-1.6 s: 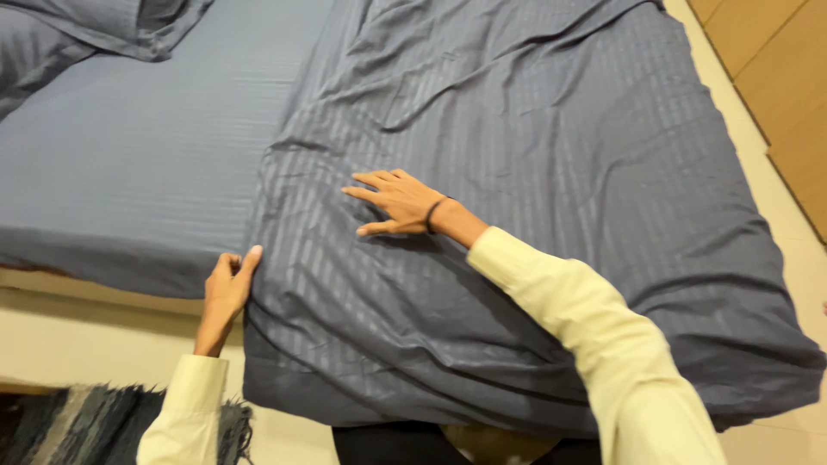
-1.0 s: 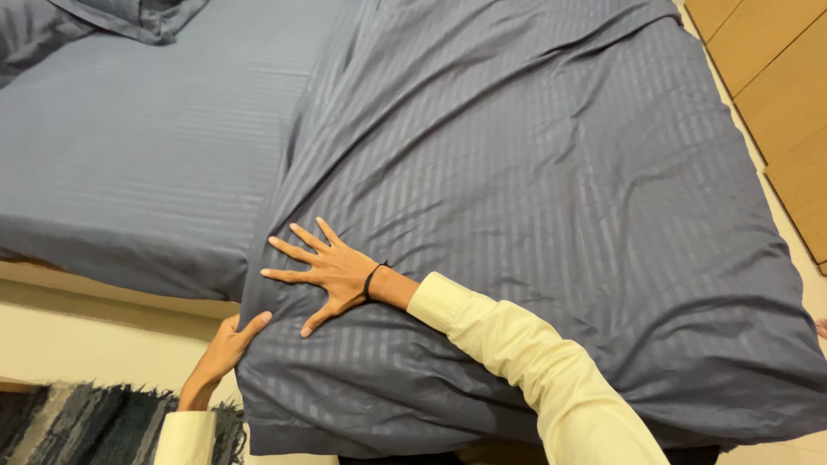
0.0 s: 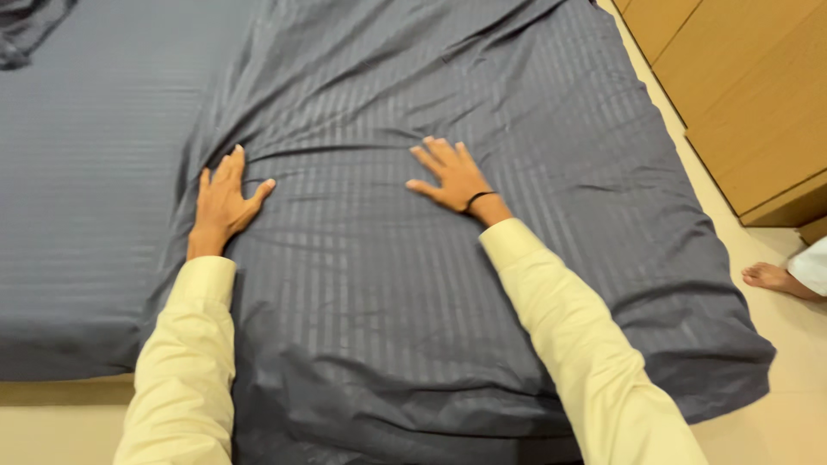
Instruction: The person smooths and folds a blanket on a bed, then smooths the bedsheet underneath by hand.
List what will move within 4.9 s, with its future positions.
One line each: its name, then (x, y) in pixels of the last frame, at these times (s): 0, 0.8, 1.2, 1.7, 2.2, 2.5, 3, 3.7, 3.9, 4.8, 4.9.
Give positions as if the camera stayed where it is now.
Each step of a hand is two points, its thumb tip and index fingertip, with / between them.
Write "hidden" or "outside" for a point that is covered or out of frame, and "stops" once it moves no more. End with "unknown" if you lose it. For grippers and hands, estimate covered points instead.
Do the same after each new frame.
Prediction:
grey-blue striped blanket: (433, 213) (423, 188) (414, 183) (420, 171) (457, 172) (487, 172) (449, 167) (433, 175) (433, 180) (427, 200) (427, 192)
left hand: (272, 184)/(239, 150) (272, 189)/(238, 158) (269, 192)/(249, 164) (263, 202)/(233, 172) (431, 246)/(421, 186) (527, 303)/(529, 234) (504, 315)/(494, 293) (473, 306)/(458, 279) (425, 310)/(415, 297) (449, 366)/(432, 326) (484, 353)/(467, 311)
right hand: (414, 186)/(417, 148) (651, 225)/(669, 225) (654, 226)/(665, 243) (681, 260)/(682, 280) (677, 234)/(685, 197) (594, 230)/(604, 185) (652, 256)/(650, 236) (667, 254)/(665, 246) (663, 252)/(664, 253) (710, 288)/(707, 288) (721, 281)/(715, 279)

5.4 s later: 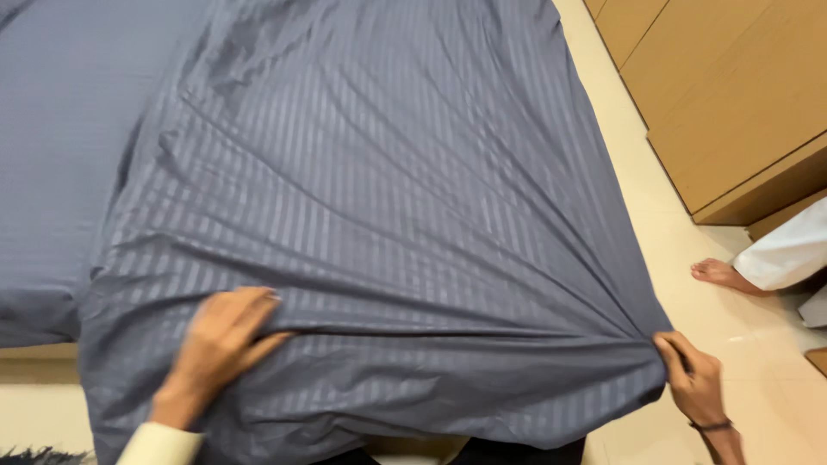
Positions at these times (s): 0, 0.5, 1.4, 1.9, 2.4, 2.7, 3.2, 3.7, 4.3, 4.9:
grey-blue striped blanket: (375, 181) (387, 183) (414, 166) (409, 159) (407, 164) (406, 169) (403, 180) (402, 176) (412, 166) (401, 166)
left hand: (288, 333)/(273, 298) (113, 266)/(107, 275) (221, 170)/(204, 153) (283, 163)/(257, 132) (271, 152)/(244, 127) (263, 145)/(230, 123) (264, 150)/(233, 128) (258, 157)/(227, 137) (260, 177)/(231, 152) (382, 173)/(370, 140)
right hand: (660, 334)/(657, 330) (656, 278)/(662, 281) (620, 193)/(613, 179) (504, 148)/(511, 121) (565, 153)/(579, 129) (606, 168)/(624, 151) (473, 133)/(480, 103) (485, 157)/(495, 130) (545, 145)/(564, 123) (555, 142)/(587, 126)

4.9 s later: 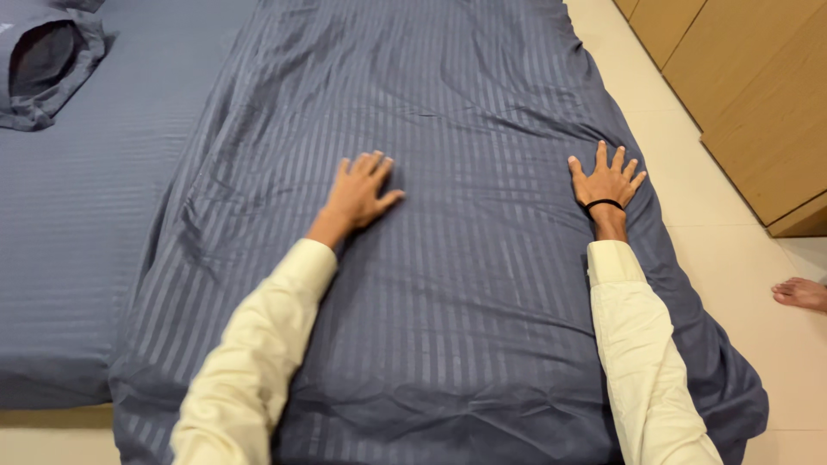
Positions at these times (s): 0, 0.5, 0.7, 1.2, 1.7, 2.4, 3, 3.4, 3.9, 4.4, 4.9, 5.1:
grey-blue striped blanket: (413, 187) (407, 194) (392, 192) (412, 198) (420, 201) (419, 202) (385, 226) (365, 246) (379, 231) (394, 221) (396, 226) (401, 233)
left hand: (395, 196)/(383, 163) (412, 207)/(396, 176) (413, 203)/(396, 171) (430, 226)/(414, 187) (425, 225)/(409, 189) (398, 223)/(392, 189) (166, 300)/(134, 277) (341, 399)/(329, 325) (235, 422)/(190, 380) (140, 377)/(149, 376) (167, 427)/(143, 421) (236, 423)/(207, 399)
right hand: (572, 160)/(606, 142) (603, 159)/(628, 156) (582, 132)/(609, 114) (392, 164)/(395, 136) (541, 140)/(569, 120) (572, 171)/(601, 152) (611, 272)/(619, 265) (358, 377)/(370, 307) (383, 428)/(407, 365) (171, 438)/(137, 376) (201, 437)/(158, 392) (207, 419)/(168, 395)

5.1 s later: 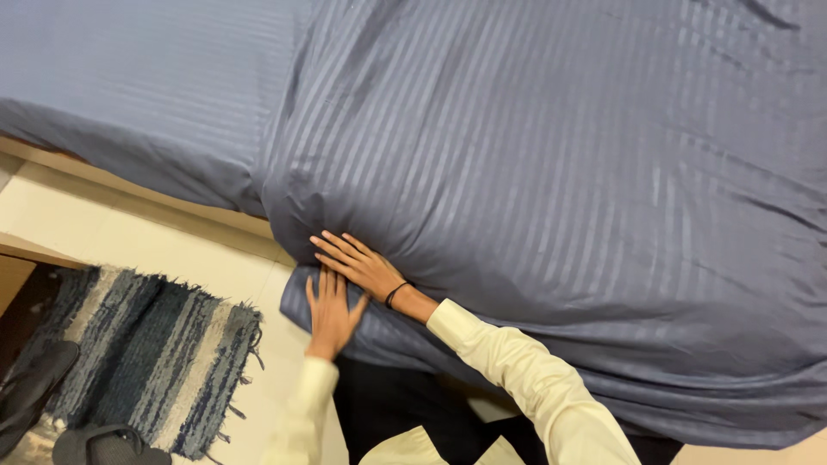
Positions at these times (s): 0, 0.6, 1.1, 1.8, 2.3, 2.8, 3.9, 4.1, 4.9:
grey-blue striped blanket: (549, 136) (553, 146) (545, 162) (520, 127) (531, 118) (531, 121) (279, 170) stops
left hand: (366, 290)/(340, 265) (342, 282)/(343, 264) (322, 301)/(325, 291) (372, 302)/(382, 295) (491, 328)/(557, 277) (496, 323)/(553, 276) (273, 230)/(238, 191) (257, 262)/(230, 223) (200, 258)/(201, 228)
right hand: (347, 280)/(319, 250) (357, 344)/(346, 282) (362, 322)/(344, 307) (447, 372)/(437, 354) (603, 373)/(603, 348) (625, 405)/(621, 389) unknown

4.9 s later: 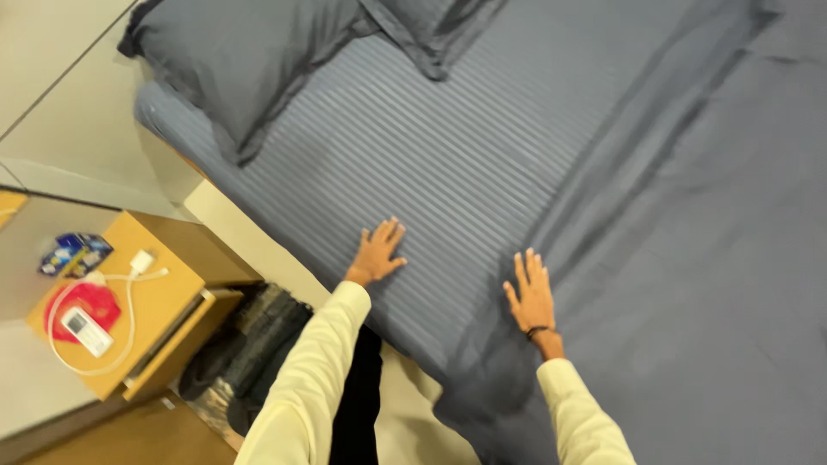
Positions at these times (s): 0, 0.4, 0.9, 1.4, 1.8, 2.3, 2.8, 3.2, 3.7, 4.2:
left hand: (408, 264)/(406, 230) (351, 243)/(326, 203) (348, 246)/(327, 204) (330, 225)/(315, 195) (314, 235)/(300, 204) (429, 192)/(442, 154) (396, 237)/(396, 198) (389, 210)/(393, 188) (436, 227)/(442, 188) (425, 241)/(428, 199)
right hand: (507, 283)/(520, 254) (418, 161)/(445, 133) (412, 164)/(434, 126) (364, 299)/(361, 270) (449, 239)/(480, 212) (387, 283)/(412, 251) (441, 186)/(483, 169) (364, 249)/(387, 221) (448, 224)/(461, 204) (448, 231)/(478, 207)

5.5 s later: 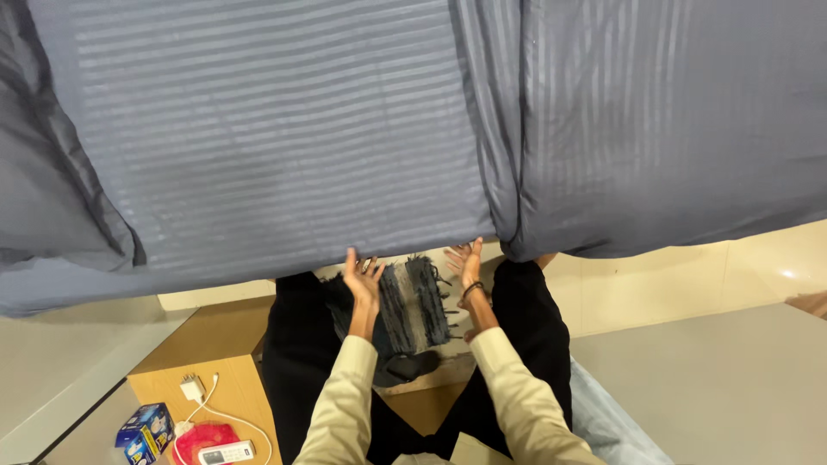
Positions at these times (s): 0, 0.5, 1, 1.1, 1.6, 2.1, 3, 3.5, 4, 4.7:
left hand: (349, 252)/(354, 249) (373, 234)/(342, 200) (286, 168)/(245, 135) (279, 159)/(239, 124) (294, 155)/(257, 120) (290, 157)/(262, 121) (306, 157)/(273, 122) (188, 126)/(144, 97) (216, 145)/(148, 146) (184, 123)/(132, 108)
right hand: (481, 236)/(461, 233) (415, 209)/(432, 160) (387, 141)/(404, 93) (382, 129)/(402, 81) (271, 125)/(271, 70) (324, 72)/(332, 21) (301, 152)/(294, 108) (291, 205)/(265, 164) (234, 86)/(222, 13) (305, 92)/(301, 38)

